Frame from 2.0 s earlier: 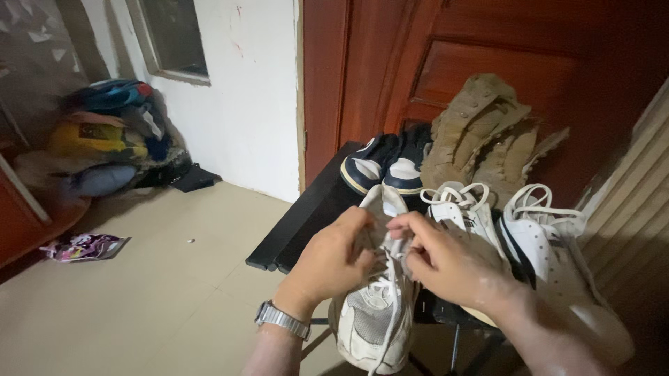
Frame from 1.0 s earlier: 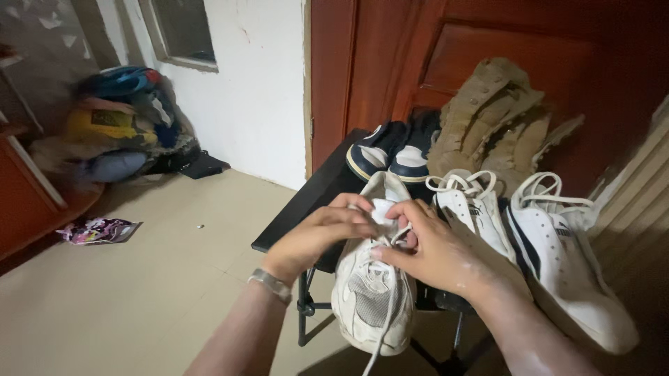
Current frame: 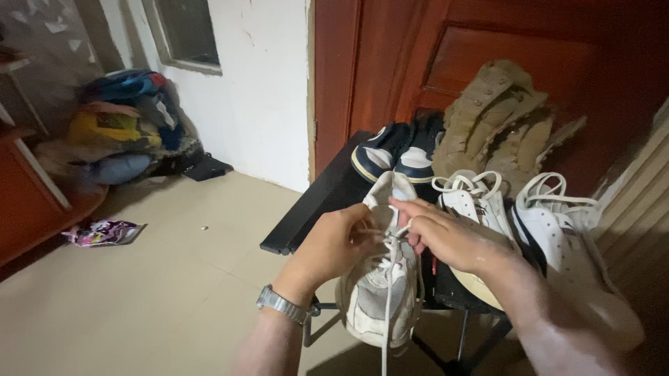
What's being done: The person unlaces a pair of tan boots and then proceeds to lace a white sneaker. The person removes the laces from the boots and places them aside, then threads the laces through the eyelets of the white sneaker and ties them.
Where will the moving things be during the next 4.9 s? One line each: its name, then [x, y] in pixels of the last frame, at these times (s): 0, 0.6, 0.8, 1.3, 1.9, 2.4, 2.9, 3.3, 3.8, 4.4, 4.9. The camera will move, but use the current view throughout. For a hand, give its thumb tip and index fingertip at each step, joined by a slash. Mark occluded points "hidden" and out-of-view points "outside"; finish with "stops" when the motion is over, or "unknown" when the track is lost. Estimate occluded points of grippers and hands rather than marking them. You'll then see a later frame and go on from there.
white shoelace: [389, 251] [387, 245] [384, 241] [374, 240] [361, 223] [381, 240] [354, 235] [387, 240] [387, 259] [389, 249] [395, 250]
left hand: [375, 243]/[370, 232] [370, 239]/[370, 253] [339, 204]/[349, 214] [352, 248]/[323, 268] [263, 162]/[300, 165] [354, 215]/[350, 195] [279, 190]/[267, 181] [380, 215]/[380, 213] [373, 218]/[361, 205] [371, 216]/[360, 201] [374, 218]/[362, 199]
right hand: [415, 221]/[391, 205] [412, 224]/[390, 201] [412, 219]/[394, 199] [409, 227]/[395, 203] [410, 218]/[397, 201] [404, 218]/[387, 197] [406, 218]/[388, 199] [398, 227]/[408, 210] [386, 235]/[390, 228] [396, 228]/[394, 231] [385, 234]/[394, 234]

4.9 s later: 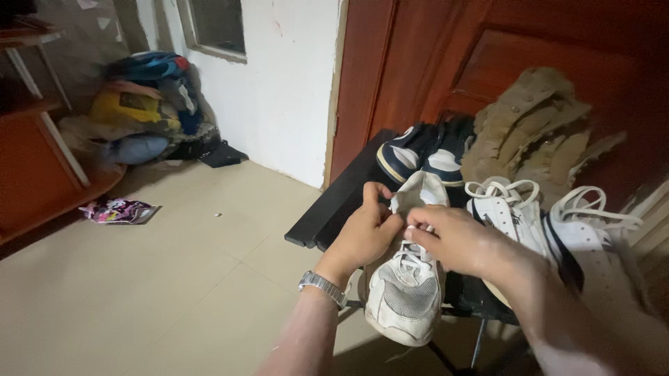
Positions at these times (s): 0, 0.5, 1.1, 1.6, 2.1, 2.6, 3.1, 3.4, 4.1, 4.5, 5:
worn white mesh sneaker: [409, 261] [411, 261] [416, 259] [415, 262] [423, 259] [415, 261] [421, 259] [414, 261] [415, 260] [416, 258] [427, 265]
white shoelace: [415, 251] [416, 243] [429, 234] [417, 259] [436, 232] [417, 258] [438, 234] [415, 258] [419, 253] [428, 242] [467, 231]
left hand: [397, 217]/[386, 196] [400, 217]/[388, 198] [402, 218]/[391, 201] [405, 217]/[393, 200] [408, 221]/[397, 201] [408, 221]/[397, 200] [404, 222]/[395, 201] [406, 222]/[395, 200] [405, 223]/[397, 201] [404, 222]/[396, 202] [432, 240]/[425, 219]
right hand: [407, 234]/[416, 235] [426, 232]/[425, 217] [461, 222]/[459, 225] [414, 233]/[412, 218] [468, 213]/[476, 200] [414, 238]/[414, 200] [499, 202]/[504, 193] [416, 237]/[410, 208] [429, 238]/[427, 212] [471, 210]/[463, 208] [525, 169]/[502, 182]

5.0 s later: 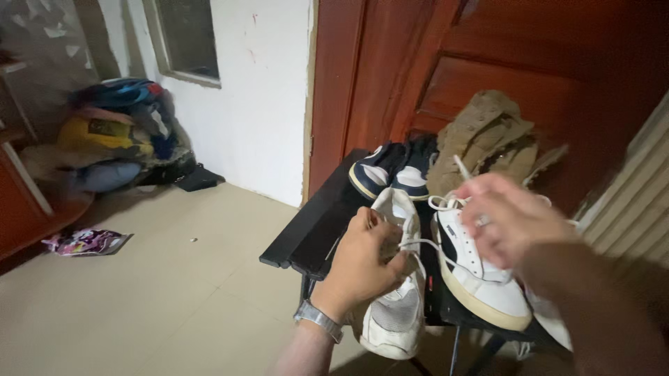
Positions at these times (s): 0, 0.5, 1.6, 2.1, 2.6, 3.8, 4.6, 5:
worn white mesh sneaker: [399, 280] [390, 275] [381, 275] [377, 274] [372, 277] [374, 274] [385, 277] [371, 273]
white shoelace: [431, 245] [399, 271] [381, 261] [381, 266] [379, 272] [369, 250] [391, 295] [381, 257]
left hand: [402, 256]/[394, 237] [347, 210]/[348, 207] [364, 228]/[348, 224] [384, 236]/[384, 247] [375, 226]/[369, 240] [326, 202]/[325, 203] [379, 249]/[382, 237] [313, 217]/[315, 205]
right hand: [475, 187]/[459, 199] [430, 224]/[427, 222] [407, 234]/[406, 246] [402, 228]/[406, 238] [402, 236]/[403, 251] stops

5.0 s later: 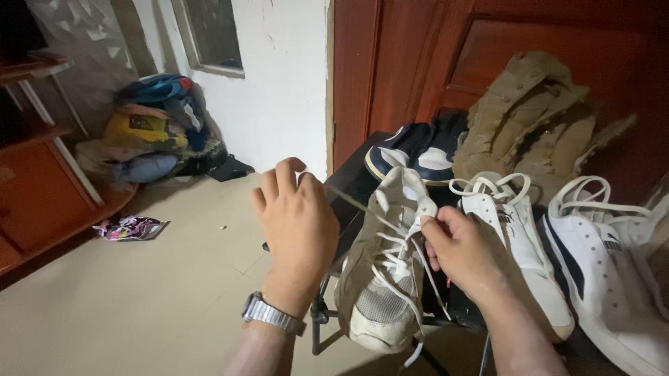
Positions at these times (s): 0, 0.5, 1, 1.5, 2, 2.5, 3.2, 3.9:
worn white mesh sneaker: [387, 263] [399, 265] [389, 264] [394, 264] [395, 262] [392, 264] [397, 265] [403, 261]
white shoelace: [393, 245] [406, 285] [396, 248] [399, 258] [395, 254] [391, 268] [392, 279] [402, 261]
left hand: [315, 199]/[317, 186] [392, 261]/[394, 240] [337, 199]/[336, 181] [393, 236]/[397, 227] [340, 181]/[336, 209] [357, 208]/[359, 214] [390, 235]/[398, 243] [297, 243]/[289, 211]
right hand: [423, 224]/[426, 237] [422, 224]/[427, 236] [423, 223]/[428, 238] [423, 219]/[428, 230] [428, 224]/[434, 234] [398, 249]/[385, 210] [414, 232]/[400, 242] [452, 273]/[452, 251]

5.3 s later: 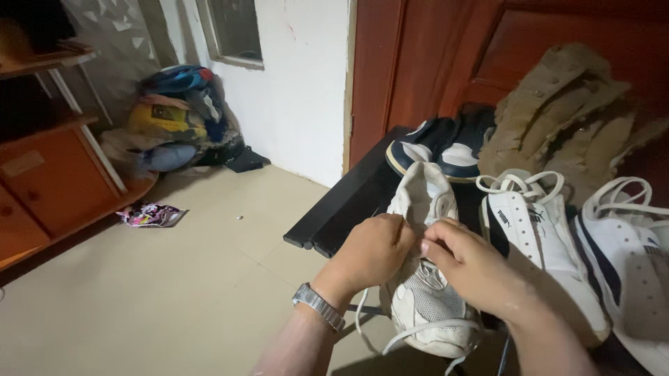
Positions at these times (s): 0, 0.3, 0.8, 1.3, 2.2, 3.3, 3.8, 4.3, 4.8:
white shoelace: [429, 272] [431, 255] [433, 249] [431, 256] [441, 244] [449, 231] [416, 255] [447, 237] [447, 250]
left hand: [410, 228]/[401, 240] [409, 228]/[402, 242] [410, 228]/[400, 244] [412, 229]/[406, 242] [421, 234]/[409, 241] [404, 221]/[397, 231] [404, 222]/[398, 231] [411, 222]/[403, 230] [430, 223]/[437, 218]
right hand: [426, 248]/[427, 246] [449, 235]/[429, 238] [444, 228]/[433, 232] [435, 246]/[427, 238] [470, 221]/[470, 218] [565, 206]/[557, 208] [422, 238]/[425, 233] [502, 209]/[495, 209] [494, 203]/[467, 210]

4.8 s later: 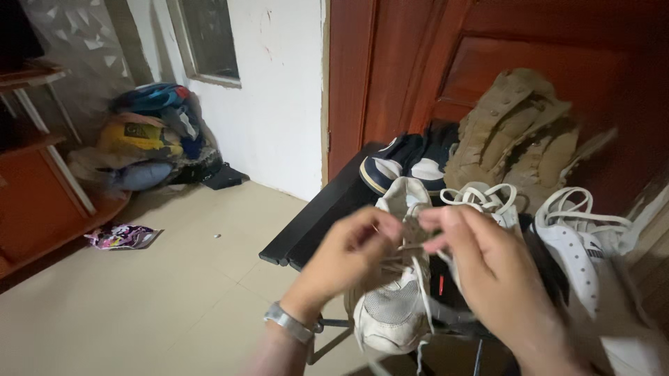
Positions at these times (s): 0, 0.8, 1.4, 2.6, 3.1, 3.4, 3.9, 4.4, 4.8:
white shoelace: [412, 259] [418, 251] [418, 265] [403, 253] [418, 261] [383, 247] [413, 263] [403, 259] [421, 261]
left hand: [395, 235]/[404, 230] [403, 242]/[398, 221] [389, 255]/[389, 235] [377, 205]/[382, 234] [408, 244]/[395, 240] [334, 187]/[342, 206] [400, 264]/[403, 251] [370, 228]/[372, 199] [388, 257]/[394, 241]
right hand: [449, 214]/[428, 221] [423, 250]/[431, 250] [417, 239]/[433, 247] [429, 234]/[420, 234] [422, 233]/[417, 237] [425, 236]/[418, 237] [425, 236]/[424, 242] stops

